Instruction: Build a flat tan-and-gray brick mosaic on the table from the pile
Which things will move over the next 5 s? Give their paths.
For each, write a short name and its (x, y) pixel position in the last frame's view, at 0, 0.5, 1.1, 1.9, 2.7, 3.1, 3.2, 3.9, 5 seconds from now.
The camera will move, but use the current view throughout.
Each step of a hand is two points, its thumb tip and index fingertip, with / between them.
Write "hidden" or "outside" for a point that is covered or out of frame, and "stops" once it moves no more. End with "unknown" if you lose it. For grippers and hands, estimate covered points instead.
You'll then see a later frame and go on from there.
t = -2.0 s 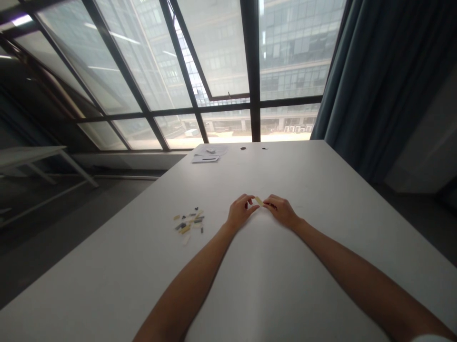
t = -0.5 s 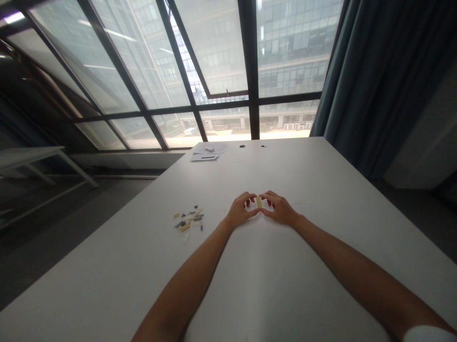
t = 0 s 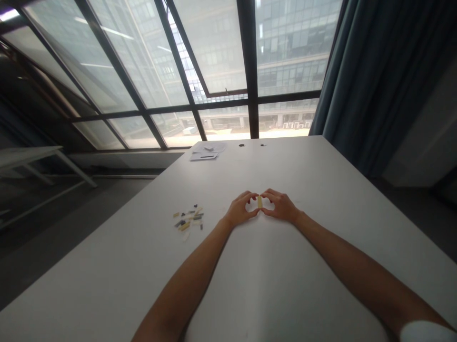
wide tan brick plate: (259, 202) (259, 203) (260, 202) (260, 202) (260, 203) (261, 201) (261, 201) (272, 197) (271, 196)
left hand: (258, 210)/(259, 197) (258, 209)/(259, 197) (258, 209)/(260, 197) (258, 209)/(259, 198) (258, 210)/(260, 199) (260, 208)/(259, 197) (260, 208)/(260, 198) (259, 205)/(260, 208) (260, 206)/(261, 210)
right hand: (263, 208)/(259, 199) (263, 208)/(258, 198) (264, 208)/(260, 199) (264, 208)/(260, 199) (264, 209)/(261, 200) (264, 207)/(262, 199) (265, 207)/(262, 199) (272, 200)/(273, 194) (272, 199)/(274, 197)

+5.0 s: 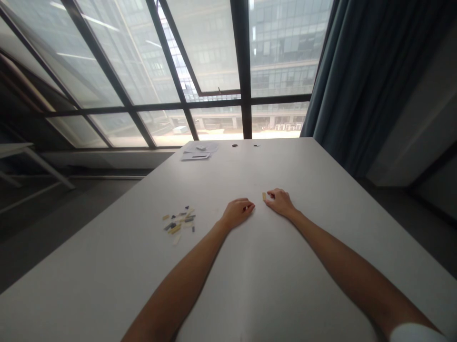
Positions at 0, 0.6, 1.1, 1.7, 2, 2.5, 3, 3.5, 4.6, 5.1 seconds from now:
left hand: (253, 207)/(254, 210) (253, 206)/(253, 210) (253, 207)/(252, 212) (254, 208)/(253, 213) (254, 208)/(253, 213) (253, 208)/(253, 213) (246, 201)/(245, 207) (246, 202)/(245, 207) (246, 202)/(245, 207) (237, 188)/(240, 191)
right hand: (266, 199)/(267, 197) (265, 199)/(268, 198) (273, 194)/(268, 194) (272, 195)/(266, 194) (272, 195)/(266, 194) (273, 194)/(267, 192) (260, 211)/(259, 218) (257, 216)/(259, 222) stops

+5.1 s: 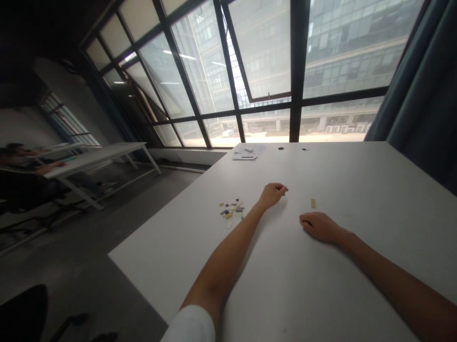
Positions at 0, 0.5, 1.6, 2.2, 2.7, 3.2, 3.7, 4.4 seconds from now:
narrow tan brick strip: hidden hidden (224, 208) (302, 206) (305, 206) (304, 203) stops
left hand: (285, 189)/(287, 191) (225, 207)/(226, 208) (225, 208)/(224, 209) (295, 206)/(296, 207) (300, 206)/(301, 206) (300, 205)/(300, 203) stops
right hand: (305, 223)/(308, 230) (305, 224)/(309, 230) (305, 222)/(308, 230) (317, 205)/(311, 202) (310, 206)/(309, 207) stops

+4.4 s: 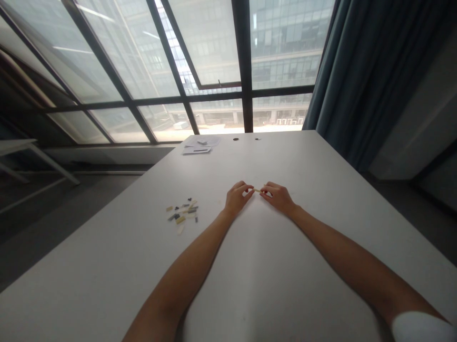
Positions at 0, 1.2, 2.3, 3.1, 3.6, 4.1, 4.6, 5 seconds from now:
left hand: (253, 191)/(253, 189) (252, 190)/(253, 188) (254, 191)/(255, 189) (255, 197)/(258, 184) stops

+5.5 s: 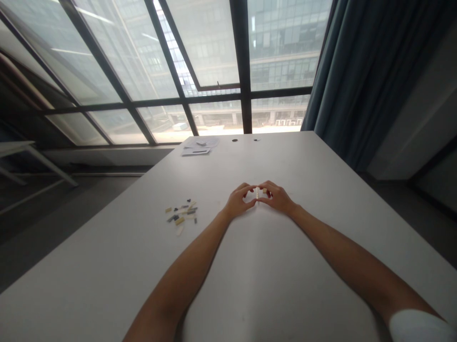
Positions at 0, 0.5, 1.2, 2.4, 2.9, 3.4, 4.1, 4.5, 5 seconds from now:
left hand: (255, 200)/(258, 187) (255, 200)/(258, 187) (255, 200)/(257, 187) (256, 197)/(260, 188) (256, 195)/(259, 192) (255, 196)/(257, 193) (252, 192)/(254, 191) stops
right hand: (257, 200)/(258, 189) (257, 199)/(258, 189) (258, 199)/(258, 190) (259, 194)/(262, 188) (261, 190)/(264, 189) (261, 191)/(263, 190) (261, 192)/(261, 193) (262, 192)/(260, 193) (257, 198)/(259, 200)

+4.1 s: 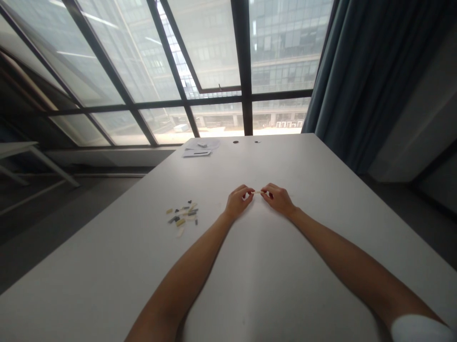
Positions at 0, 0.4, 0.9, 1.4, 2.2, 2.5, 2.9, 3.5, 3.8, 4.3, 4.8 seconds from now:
narrow tan brick strip: (258, 192) (256, 191) (255, 194) (255, 196) (256, 197) (256, 197) (257, 194) (273, 180) (270, 189) stops
right hand: (262, 193)/(261, 194) (262, 193)/(260, 194) (258, 200)/(260, 201) (257, 201)/(257, 198) (258, 203)/(254, 193) (258, 203)/(255, 194) (260, 202)/(258, 192) (273, 185)/(275, 177) (270, 192)/(271, 185) (269, 194)/(270, 187) (270, 193)/(270, 190)

